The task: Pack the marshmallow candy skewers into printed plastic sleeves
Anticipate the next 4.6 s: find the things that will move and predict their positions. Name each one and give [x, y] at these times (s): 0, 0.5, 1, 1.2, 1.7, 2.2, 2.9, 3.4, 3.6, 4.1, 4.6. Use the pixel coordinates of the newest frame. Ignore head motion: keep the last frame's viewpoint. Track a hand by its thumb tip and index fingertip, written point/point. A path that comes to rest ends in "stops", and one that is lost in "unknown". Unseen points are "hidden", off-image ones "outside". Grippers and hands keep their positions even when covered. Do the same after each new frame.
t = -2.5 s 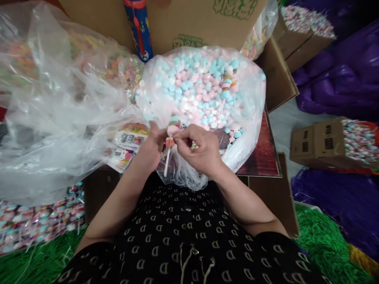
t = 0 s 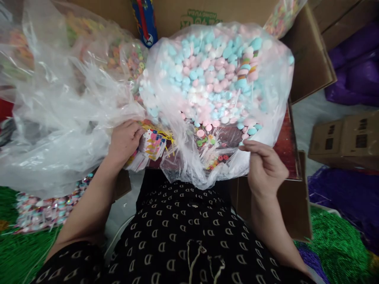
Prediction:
marshmallow skewer with pink tip and blue base: [244, 69] [244, 69] [244, 69] [244, 69] [244, 69] [244, 69] [245, 69] [230, 129] [228, 135] [227, 143] [222, 149]
printed clear plastic sleeve: hidden [181, 140] [190, 150] [196, 145] [198, 138] [199, 133] [181, 118] [180, 129] [182, 135] [189, 140] [192, 144]
left hand: [143, 129]/[142, 135] [180, 142]/[179, 133] [192, 161]/[191, 156] [188, 146]/[181, 150] [190, 138]/[185, 144] [196, 130]/[188, 138] [176, 116]/[171, 130] [175, 120]/[170, 133] [179, 124]/[172, 136] [182, 131]/[176, 143] [187, 139]/[180, 147]
right hand: [253, 151]/[244, 151] [183, 139]/[185, 140] [196, 152]/[198, 154] [206, 143]/[209, 151] [208, 138]/[209, 145] [220, 121]/[220, 143] [240, 97]/[237, 101] [253, 140]/[248, 142] [255, 143]/[249, 145] [255, 150]/[252, 151] [247, 153]/[245, 156]

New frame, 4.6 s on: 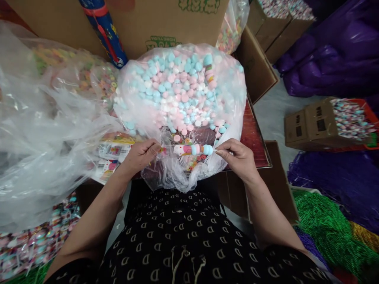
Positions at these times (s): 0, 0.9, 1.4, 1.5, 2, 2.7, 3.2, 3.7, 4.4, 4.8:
marshmallow skewer with pink tip and blue base: [194, 150] [194, 149] [190, 151] [190, 152] [187, 144] [174, 139] [171, 135] [173, 142] [171, 142] [169, 141]
printed clear plastic sleeve: [168, 150] [171, 149] [168, 149] [168, 150] [162, 139] [146, 122] [148, 115] [145, 125] [145, 126] [149, 131]
left hand: [161, 146]/[157, 154] [165, 146]/[163, 152] [162, 145]/[161, 150] [162, 147]/[161, 152] [126, 119]/[155, 116] [163, 122]/[169, 123] [178, 133]/[175, 128] [150, 115]/[156, 118] [159, 120]/[166, 128] [175, 133]/[174, 144]
right hand: [215, 150]/[216, 153] [214, 150]/[214, 152] [210, 154]/[208, 155] [210, 154]/[209, 154] [204, 153]/[202, 153] [192, 155]/[187, 154] [180, 156]/[179, 159] [187, 156]/[184, 155] [184, 155]/[182, 161] [179, 155]/[177, 158]

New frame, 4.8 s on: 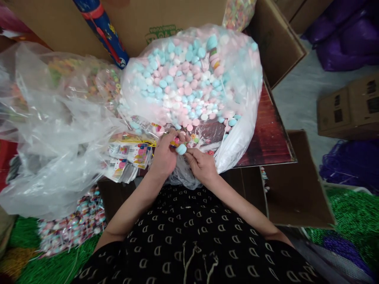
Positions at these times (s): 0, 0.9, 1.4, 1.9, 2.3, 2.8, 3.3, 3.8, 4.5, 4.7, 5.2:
marshmallow skewer with pink tip and blue base: [169, 139] [170, 140] [167, 142] [167, 141] [168, 142] [167, 132] [164, 142] [161, 132] [166, 123] stops
printed clear plastic sleeve: [151, 129] [154, 130] [154, 129] [153, 131] [156, 129] [158, 118] [155, 135] [160, 131] [166, 123] stops
left hand: [177, 130]/[177, 142] [173, 130]/[175, 142] [162, 131]/[175, 140] [161, 126]/[176, 136] [172, 135]/[178, 141] [190, 144]/[188, 140] [175, 126]/[174, 125] [179, 132]/[181, 131] [189, 146]/[184, 159] [187, 148]/[186, 147] [184, 133]/[188, 132]
right hand: [184, 153]/[182, 155] [182, 153]/[182, 156] [181, 152]/[181, 161] [182, 153]/[185, 154] [185, 152]/[181, 162] [185, 151]/[181, 152] [184, 155]/[180, 158] [188, 153]/[185, 145] [190, 151]/[182, 139] [191, 151]/[181, 141] [182, 157]/[174, 150]

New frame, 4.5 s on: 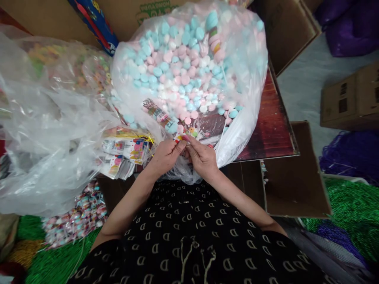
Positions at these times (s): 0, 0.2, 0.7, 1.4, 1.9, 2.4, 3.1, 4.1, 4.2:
marshmallow skewer with pink tip and blue base: [161, 117] [158, 118] [159, 119] [177, 131] [105, 118] [116, 122] [117, 121] [140, 120] [143, 122]
printed clear plastic sleeve: [161, 117] [160, 118] [159, 119] [178, 129] [105, 118] [116, 122] [117, 121] [140, 120] [143, 122]
left hand: [187, 140]/[182, 155] [184, 142]/[183, 142] [180, 127]/[185, 126] [187, 147]/[181, 158] [113, 130]/[123, 142] [125, 131]/[132, 144] [124, 131]/[133, 143] [141, 132]/[148, 148] [143, 134]/[148, 150]
right hand: [188, 146]/[179, 134] [189, 145]/[178, 135] [180, 152]/[172, 145] [170, 135]/[166, 130] [141, 139]/[138, 139] [156, 137]/[156, 141] [159, 134]/[158, 137] [157, 139]/[156, 141] [156, 140]/[156, 141]

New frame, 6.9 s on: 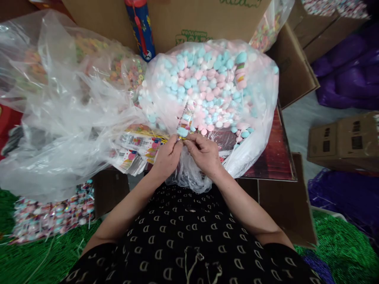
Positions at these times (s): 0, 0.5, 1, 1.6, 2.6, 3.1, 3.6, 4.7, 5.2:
marshmallow skewer with pink tip and blue base: [186, 121] [187, 120] [190, 125] [191, 124] [296, 199] hidden hidden hidden hidden
printed clear plastic sleeve: [186, 121] [187, 120] [190, 125] [191, 124] [296, 199] hidden hidden hidden hidden
gold twist tie: [182, 139] [183, 140] [186, 140] [189, 143] hidden hidden hidden hidden hidden
left hand: [181, 142]/[177, 148] [184, 141]/[188, 130] [178, 138]/[190, 156] [188, 140]/[189, 142] unknown
right hand: [185, 140]/[181, 141] [185, 141]/[186, 145] [192, 130]/[193, 136] [190, 146]/[193, 152] [288, 205]/[288, 210] [293, 210]/[298, 208] [316, 183]/[318, 182] [205, 132]/[206, 147] [205, 131]/[209, 148]

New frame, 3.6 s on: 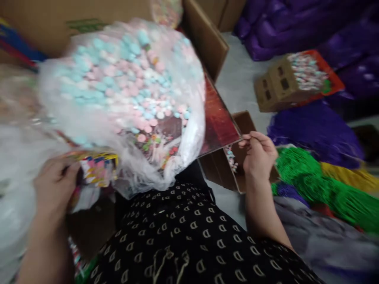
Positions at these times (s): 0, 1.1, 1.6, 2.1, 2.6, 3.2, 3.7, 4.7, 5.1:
marshmallow skewer with blue tip and pink base: [152, 54] [152, 54] [152, 54] [152, 54] [155, 60] [146, 120] [150, 139] [133, 140] [109, 142]
printed clear plastic sleeve: hidden [122, 152] [127, 149] [122, 143] [99, 138] [96, 144] [113, 152] [100, 141] [65, 138]
left hand: [76, 162]/[76, 164] [116, 152]/[116, 164] [121, 149]/[124, 162] unknown
right hand: [249, 137]/[250, 135] [123, 137]/[145, 148] [127, 135]/[148, 148] [124, 121]/[147, 135] [166, 81]/[165, 85] [164, 120]/[165, 121] [172, 130]/[171, 132] [159, 145]/[159, 146] [144, 151]/[142, 153]

